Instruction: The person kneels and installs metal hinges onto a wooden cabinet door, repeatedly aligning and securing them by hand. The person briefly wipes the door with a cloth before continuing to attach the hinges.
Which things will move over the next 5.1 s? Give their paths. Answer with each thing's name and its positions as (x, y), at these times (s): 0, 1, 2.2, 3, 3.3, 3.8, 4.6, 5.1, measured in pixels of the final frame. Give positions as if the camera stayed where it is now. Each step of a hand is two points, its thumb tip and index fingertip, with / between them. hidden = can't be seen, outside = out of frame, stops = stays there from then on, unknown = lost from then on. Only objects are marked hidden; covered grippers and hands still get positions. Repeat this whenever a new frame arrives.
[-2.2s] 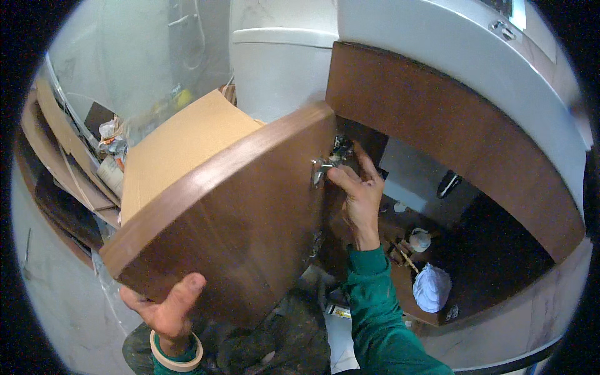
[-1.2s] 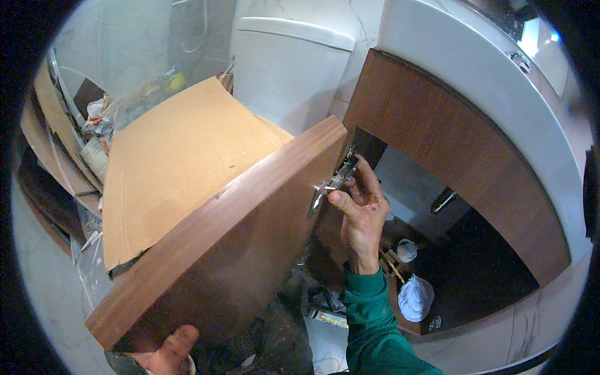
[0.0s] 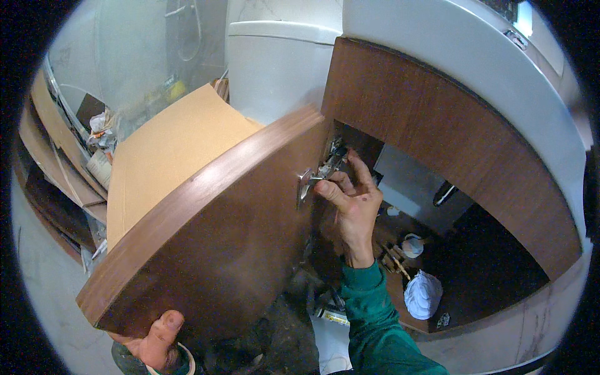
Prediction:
brown wooden cabinet door with metal hinges: (216, 234) (213, 230) (217, 214) (220, 235) (221, 234) (217, 227) (212, 216) (213, 221)
left hand: (172, 316)/(117, 273) (172, 308)/(118, 264) (214, 302)/(167, 271) (225, 317)/(217, 297) (227, 316)/(202, 287) (224, 317)/(175, 283) (207, 304)/(168, 277) (209, 304)/(171, 280)
right hand: (317, 184)/(344, 153) (320, 180)/(346, 151) (324, 171)/(348, 149) (327, 180)/(356, 149) (328, 177)/(356, 149) (326, 173)/(345, 149) (342, 156)/(345, 144) (341, 158)/(345, 148)

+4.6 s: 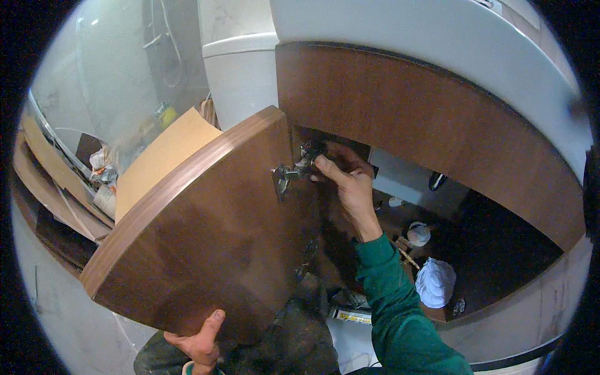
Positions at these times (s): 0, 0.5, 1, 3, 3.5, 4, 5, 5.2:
brown wooden cabinet door with metal hinges: (206, 234) (207, 239) (216, 241) (220, 255) (219, 251) (217, 264) stops
left hand: (216, 316)/(178, 295) (216, 315)/(181, 297) (225, 323)/(189, 301) (225, 337)/(181, 346) (203, 356)/(207, 317) (236, 333)/(222, 322) (235, 332)/(220, 321) (235, 330)/(239, 325)
right hand: (322, 158)/(325, 146) (321, 161)/(325, 150) (321, 173)/(329, 150) (317, 175)/(332, 153) (316, 171)/(333, 148) (310, 183)/(326, 156) (316, 179)/(332, 154) (319, 180)/(335, 155)

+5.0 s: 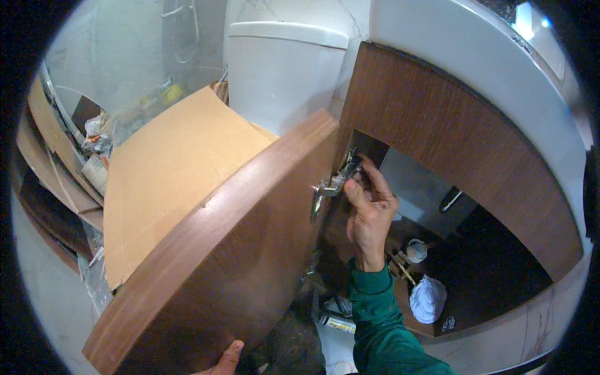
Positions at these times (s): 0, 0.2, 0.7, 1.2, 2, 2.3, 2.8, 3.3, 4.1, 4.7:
brown wooden cabinet door with metal hinges: (223, 262) (226, 263) (222, 259) (222, 251) (218, 246) (228, 244) (234, 244) (234, 241) (233, 251) (202, 243)
left hand: (238, 341)/(227, 331) (235, 337)/(246, 334) (245, 340)/(229, 335) (245, 347)/(222, 338) (232, 345)/(186, 326) (244, 336)/(193, 323) (247, 335)/(216, 322) (238, 334)/(213, 319) (256, 338)/(231, 327) (248, 332)/(229, 319)
right hand: (346, 183)/(362, 160) (348, 184)/(365, 161) (347, 182)/(362, 158) (350, 174)/(367, 155) (345, 172)/(359, 153) (339, 165)/(347, 151) (339, 161)/(344, 149) (349, 150)/(346, 146) (347, 147)/(346, 148) (314, 282)/(310, 281)

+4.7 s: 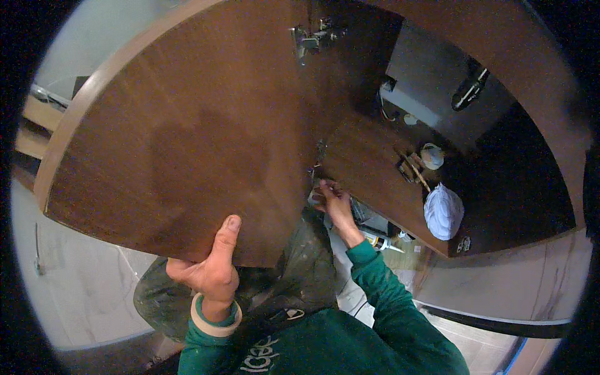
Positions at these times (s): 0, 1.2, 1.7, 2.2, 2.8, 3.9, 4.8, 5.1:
brown wooden cabinet door with metal hinges: (183, 131) (178, 131) (186, 136) (201, 135) (202, 133) (219, 131) (205, 144) (181, 150)
left hand: (234, 222)/(212, 208) (210, 224)/(195, 207) (238, 235)/(199, 213) (239, 241)/(188, 225) (232, 234)/(184, 216) (240, 231)/(217, 210) (243, 241)/(206, 217) (229, 228)/(198, 206)
right hand: (323, 183)/(319, 183) (315, 155)/(321, 146) (320, 153)/(325, 147) (324, 153)/(330, 148) (325, 151)/(334, 147) (349, 33)/(359, 29) (358, 84)/(361, 76) (323, 178)/(326, 165)

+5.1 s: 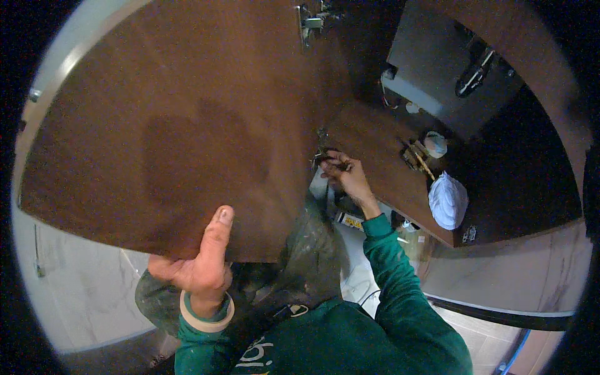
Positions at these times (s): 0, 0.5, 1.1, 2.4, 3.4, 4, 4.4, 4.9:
brown wooden cabinet door with metal hinges: (173, 136) (175, 126) (169, 136) (172, 150) (179, 151) (184, 127) (181, 129) (181, 144)
left hand: (225, 217)/(192, 195) (214, 214)/(172, 195) (225, 234)/(175, 206) (225, 261)/(184, 232) (247, 244)/(244, 236) (256, 236)/(253, 227) (256, 237)/(253, 230) (261, 243)/(262, 238)
right hand: (325, 166)/(328, 153) (318, 160)/(326, 133) (315, 159)/(330, 134) (307, 156)/(324, 134) (310, 156)/(327, 134) (327, 139)/(327, 137) (326, 132)/(322, 141) (330, 131)/(323, 142)

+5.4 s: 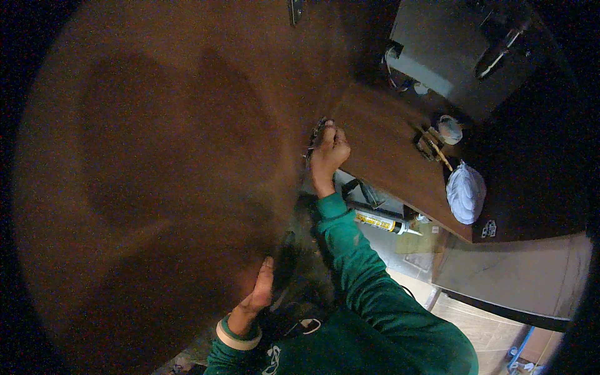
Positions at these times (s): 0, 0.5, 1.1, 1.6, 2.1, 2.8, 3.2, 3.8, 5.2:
brown wooden cabinet door with metal hinges: (164, 164) (160, 174) (155, 172) (153, 167) (158, 169) (160, 172) (159, 169) (149, 142) (155, 129)
left hand: (274, 269)/(273, 255) (284, 259)/(284, 247) (276, 256)/(275, 251) (274, 262)/(271, 256) (273, 261)/(271, 255) (264, 264)/(272, 251) (280, 264)/(274, 249) (259, 252)/(253, 249) (247, 249)/(240, 244)
right hand: (330, 124)/(324, 137) (331, 118)/(328, 123) (332, 120)/(332, 124) (330, 121)/(327, 128) (331, 120)/(328, 127) (332, 116)/(330, 123) (332, 114)/(329, 123) (346, 81)/(350, 79) (338, 110)/(330, 114)

